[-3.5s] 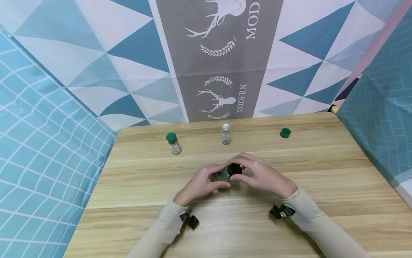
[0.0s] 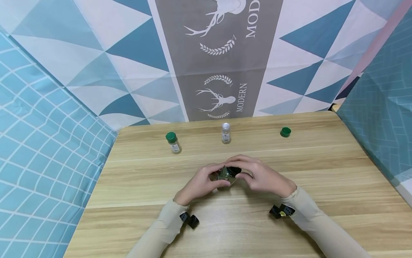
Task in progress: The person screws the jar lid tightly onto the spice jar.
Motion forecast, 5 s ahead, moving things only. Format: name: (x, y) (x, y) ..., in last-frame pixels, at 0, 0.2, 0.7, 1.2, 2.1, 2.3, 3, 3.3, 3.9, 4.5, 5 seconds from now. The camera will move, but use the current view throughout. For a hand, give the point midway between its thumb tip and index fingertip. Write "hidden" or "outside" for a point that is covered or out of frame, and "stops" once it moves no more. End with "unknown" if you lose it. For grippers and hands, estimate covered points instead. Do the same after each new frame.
glass spice jar with green herbs: (226, 174) (226, 174) (225, 175) (223, 177) (222, 179) (223, 179) (222, 179) (221, 177) (217, 171) (212, 164) (206, 156)
black jar lid: (234, 170) (233, 170) (232, 171) (228, 172) (224, 171) (224, 171) (224, 170) (222, 168) (218, 162) (213, 155) (207, 147)
left hand: (226, 174) (227, 175) (227, 176) (223, 180) (224, 181) (221, 172) (223, 182) (221, 178) (217, 173) (212, 166) (206, 158)
right hand: (227, 171) (226, 172) (225, 173) (221, 173) (219, 174) (221, 173) (219, 174) (217, 173) (214, 167) (209, 159) (203, 152)

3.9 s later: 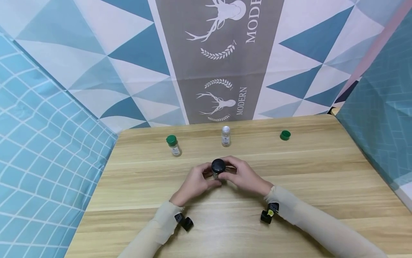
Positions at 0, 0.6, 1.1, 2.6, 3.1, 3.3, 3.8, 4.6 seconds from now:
glass spice jar with green herbs: (217, 174) (212, 167) (206, 159) (198, 142) stops
black jar lid: (218, 166) (213, 158) (207, 150) (198, 134) stops
left hand: (217, 177) (212, 169) (206, 161) (196, 143) (191, 142) (189, 142) (188, 141) (207, 129)
right hand: (214, 171) (209, 163) (204, 155) (194, 137) (194, 136) (196, 136) (204, 135) (223, 123)

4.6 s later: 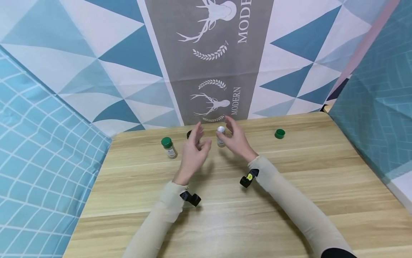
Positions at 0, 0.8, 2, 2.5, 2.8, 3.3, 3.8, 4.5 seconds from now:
small spice bottle with white shaker top: (221, 137) (221, 139) (219, 158) (220, 162) (221, 167) (221, 172) (222, 176) (224, 178)
left hand: (202, 130) (211, 150) (218, 161) (219, 167) (221, 173) (220, 180) (223, 183) (222, 186)
right hand: (218, 123) (216, 136) (215, 159) (217, 165) (217, 169) (218, 176) (219, 182) (220, 182)

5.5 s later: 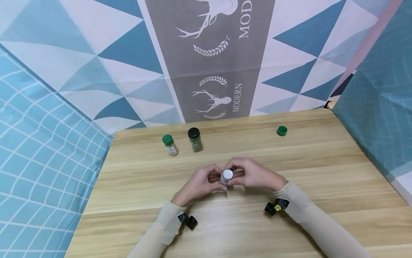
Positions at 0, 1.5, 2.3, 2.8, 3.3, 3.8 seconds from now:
right hand: (222, 180) (224, 180) (224, 180) (223, 181) (228, 172) (265, 130)

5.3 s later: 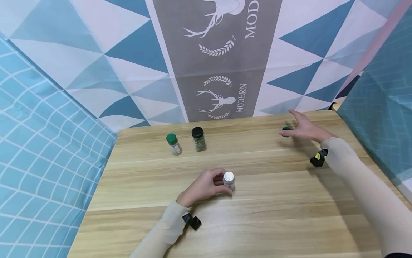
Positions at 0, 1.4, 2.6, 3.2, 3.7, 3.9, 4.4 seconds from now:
green bottle cap: (286, 131) (285, 132) (286, 136) (286, 137) (283, 139) (281, 142) (275, 145)
right hand: (283, 120) (280, 132) (282, 136) (281, 138) (279, 140) (277, 143) (271, 146)

